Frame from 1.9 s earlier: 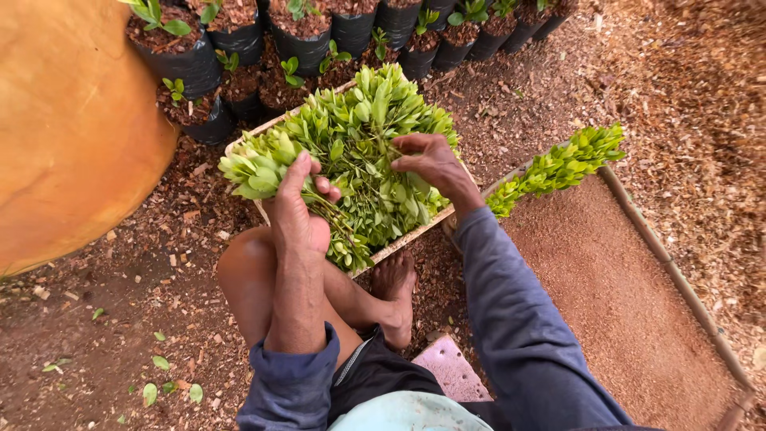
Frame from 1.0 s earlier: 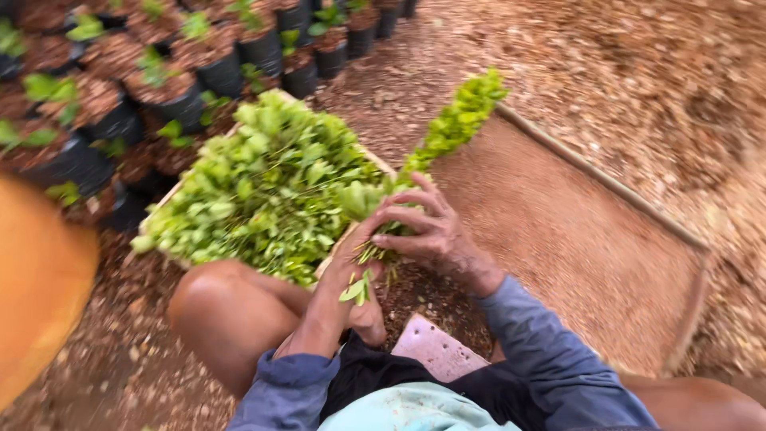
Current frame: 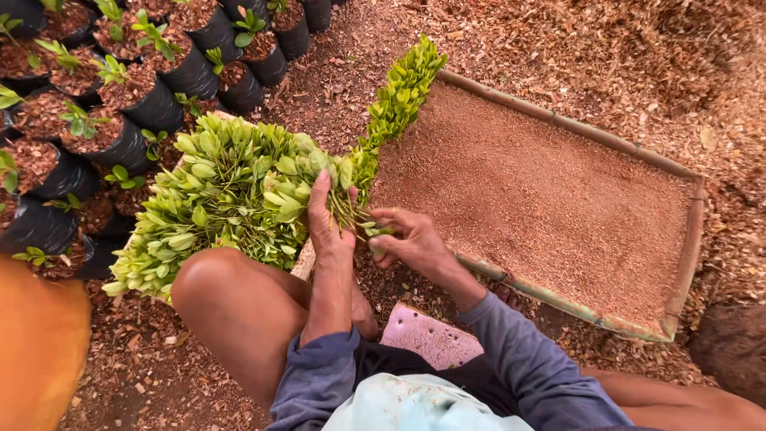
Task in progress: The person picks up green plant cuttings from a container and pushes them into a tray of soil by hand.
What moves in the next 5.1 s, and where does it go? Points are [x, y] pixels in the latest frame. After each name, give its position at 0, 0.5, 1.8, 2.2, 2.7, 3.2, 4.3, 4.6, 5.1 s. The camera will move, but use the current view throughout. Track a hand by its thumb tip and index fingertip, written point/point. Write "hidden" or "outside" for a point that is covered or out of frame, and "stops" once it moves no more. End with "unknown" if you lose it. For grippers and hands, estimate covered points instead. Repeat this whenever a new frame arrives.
bunch of green cuttings: [309, 188] [351, 188] [304, 181] [298, 187] [293, 197] [299, 195] [290, 197] stops
green leafy cutting: [373, 229] [410, 187] [386, 198] [384, 194] [434, 148] [436, 143] [408, 120] [427, 115] [404, 120]
left hand: [325, 171]/[328, 175] [373, 177]/[375, 175] [329, 177]/[310, 168] [319, 181]/[306, 177] [319, 196]/[309, 195] [319, 189]/[301, 188] [312, 195]/[291, 188] [313, 199]/[304, 192] [316, 201]/[309, 195]
right hand: [372, 245]/[370, 214] [423, 202]/[396, 201] [407, 190]/[399, 195] [395, 180]/[390, 186] [424, 158]/[426, 149] [430, 152]/[437, 150] [402, 135]/[405, 136] [415, 128]/[421, 127] [400, 129]/[396, 132]

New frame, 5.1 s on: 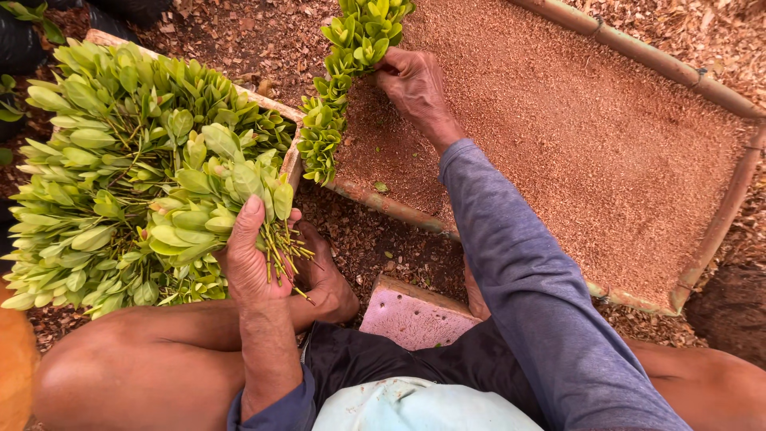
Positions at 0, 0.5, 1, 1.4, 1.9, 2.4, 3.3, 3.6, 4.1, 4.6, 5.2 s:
bunch of green cuttings: [225, 200] [225, 200] [239, 196] [249, 197] [249, 203] [224, 197] [232, 191] [245, 189] [247, 192] stops
green leafy cutting: hidden hidden hidden hidden [318, 194] [413, 87] [358, 62] [353, 67] [359, 72] [357, 70] hidden
left hand: [256, 203]/[248, 185] [259, 202]/[256, 184] [268, 197]/[264, 179] [274, 194]/[260, 174] [282, 185]/[221, 170] [261, 192]/[226, 176] [272, 193]/[240, 169] [279, 191]/[243, 169] [283, 191]/[251, 168] [285, 195]/[254, 171] [292, 182]/[255, 164]
right hand: [373, 67]/[367, 72] [371, 65]/[369, 78] [379, 84]/[384, 82] [369, 83]/[374, 86] [318, 221]/[323, 217] [389, 100]/[394, 95] [366, 71]/[372, 86] [364, 80]/[361, 84] [365, 92]/[367, 85] [367, 88]/[370, 91] [315, 228]/[313, 216]

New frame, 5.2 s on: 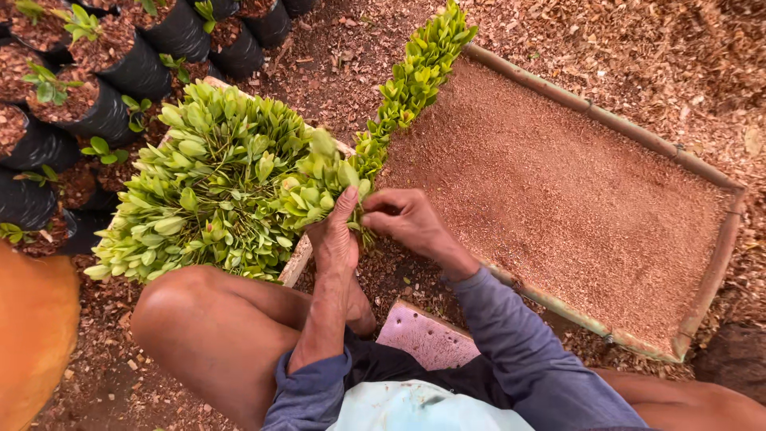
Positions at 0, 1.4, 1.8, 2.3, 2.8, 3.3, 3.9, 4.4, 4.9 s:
bunch of green cuttings: [321, 183] [312, 178] [318, 179] [319, 179] [315, 186] [287, 182] [299, 182] stops
green leafy cutting: hidden hidden hidden hidden hidden [434, 148] [395, 129] [393, 136] hidden
left hand: [354, 175]/[324, 164] [346, 175]/[314, 167] [353, 179]/[318, 162] [352, 174]/[326, 160] [341, 182]/[311, 170] [324, 176]/[292, 168] [336, 181]/[306, 168] [338, 184]/[305, 170] [338, 182]/[325, 170]
right hand: [363, 217]/[361, 209] [399, 128]/[399, 133] [404, 140]/[403, 142] [404, 158]/[401, 161] [370, 211]/[364, 201] [425, 169]/[425, 165] [390, 143]/[394, 142] [401, 147]/[400, 151] [404, 156]/[401, 158]

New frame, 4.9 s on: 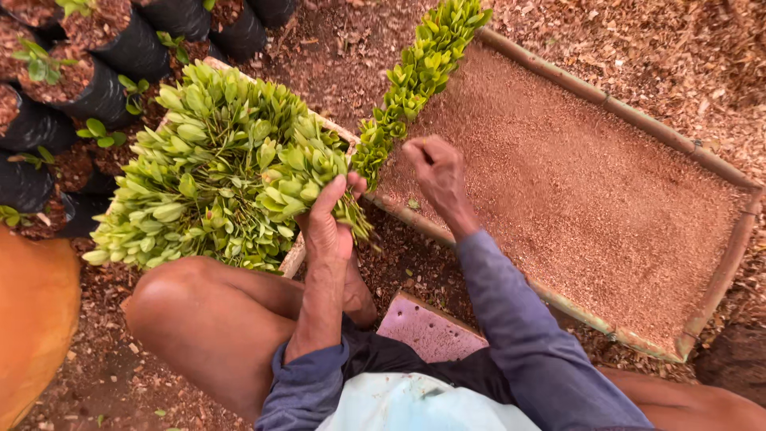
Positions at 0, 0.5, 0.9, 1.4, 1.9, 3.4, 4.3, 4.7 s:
bunch of green cuttings: [306, 177] [281, 177] [288, 181] [298, 176] [308, 179] [306, 176] [320, 176] [322, 175]
green leafy cutting: hidden [369, 210] [425, 129] [397, 129] [396, 130] hidden hidden hidden
left hand: [342, 176]/[328, 163] [318, 170]/[291, 162] [326, 174]/[299, 164] [335, 173]/[305, 161] [345, 179]/[319, 166] [345, 179]/[314, 159] [356, 177]/[323, 156] [360, 177]/[331, 157]
right hand: [411, 148]/[408, 150] [394, 222]/[386, 219] [413, 145]/[414, 146] [402, 136]/[400, 143] [404, 147]/[402, 152] [397, 149]/[398, 149] [401, 154]/[400, 157] [400, 157]/[400, 160]

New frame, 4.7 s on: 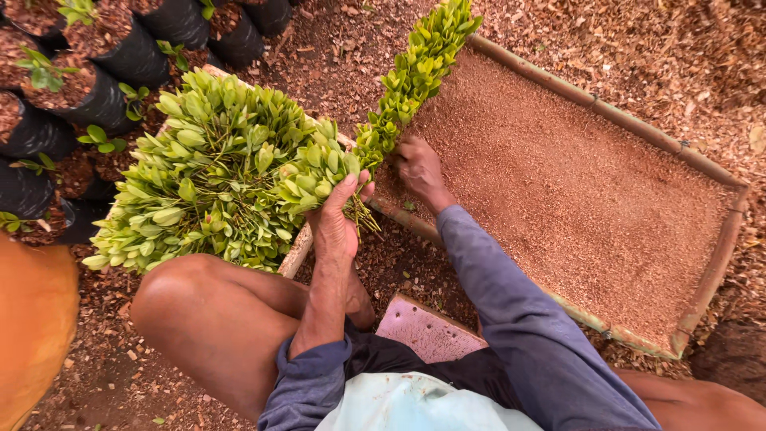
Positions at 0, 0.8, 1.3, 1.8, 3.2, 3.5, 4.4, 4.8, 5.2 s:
bunch of green cuttings: [318, 174] [314, 183] [315, 183] [295, 182] [301, 182] [304, 181] [301, 181] [293, 183] [293, 183]
green leafy cutting: hidden hidden [369, 207] [471, 141] [385, 150] [386, 149] hidden hidden hidden
green leafy cutting: hidden hidden hidden [429, 133] [429, 133] [429, 133] [430, 127] [420, 164] [388, 151]
left hand: [356, 176]/[327, 156] [356, 185]/[326, 167] [347, 174]/[350, 174] [333, 180]/[307, 164] [341, 181]/[315, 165] [342, 183]/[314, 167] [338, 181]/[315, 166] [330, 182]/[303, 167] [330, 184]/[303, 167]
right hand: [395, 158]/[395, 162] [377, 216]/[371, 216] [385, 218]/[388, 226] [449, 151]/[453, 145] [395, 164]/[393, 167] [393, 164]/[396, 169] [463, 142]/[456, 138] [404, 177]/[405, 168] [395, 164]/[390, 160]

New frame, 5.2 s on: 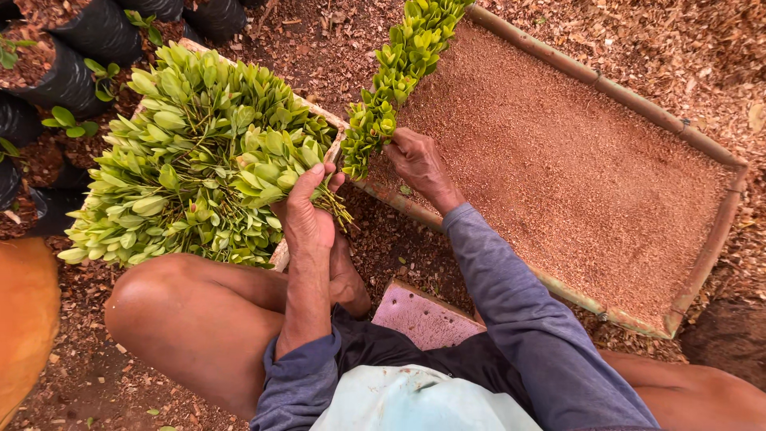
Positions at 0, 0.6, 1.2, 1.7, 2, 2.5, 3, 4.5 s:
bunch of green cuttings: [283, 168] [287, 169] [300, 166] [301, 167] [302, 164] [291, 163] [279, 163] [310, 167]
green leafy cutting: hidden hidden hidden hidden hidden [367, 182] [391, 141] [375, 135]
left hand: [322, 168]/[292, 150] [328, 169]/[300, 152] [342, 166]/[315, 150] [340, 161]/[312, 147] [343, 163]/[311, 143] [335, 158]/[311, 141] [317, 159]/[288, 145] [351, 165]/[325, 147]
right hand: [390, 146]/[385, 141] [387, 149]/[385, 152] [388, 148]/[388, 152] [378, 211]/[371, 201] [382, 200]/[367, 188] [392, 204]/[388, 202] [387, 162]/[386, 161] [381, 160]/[381, 161]

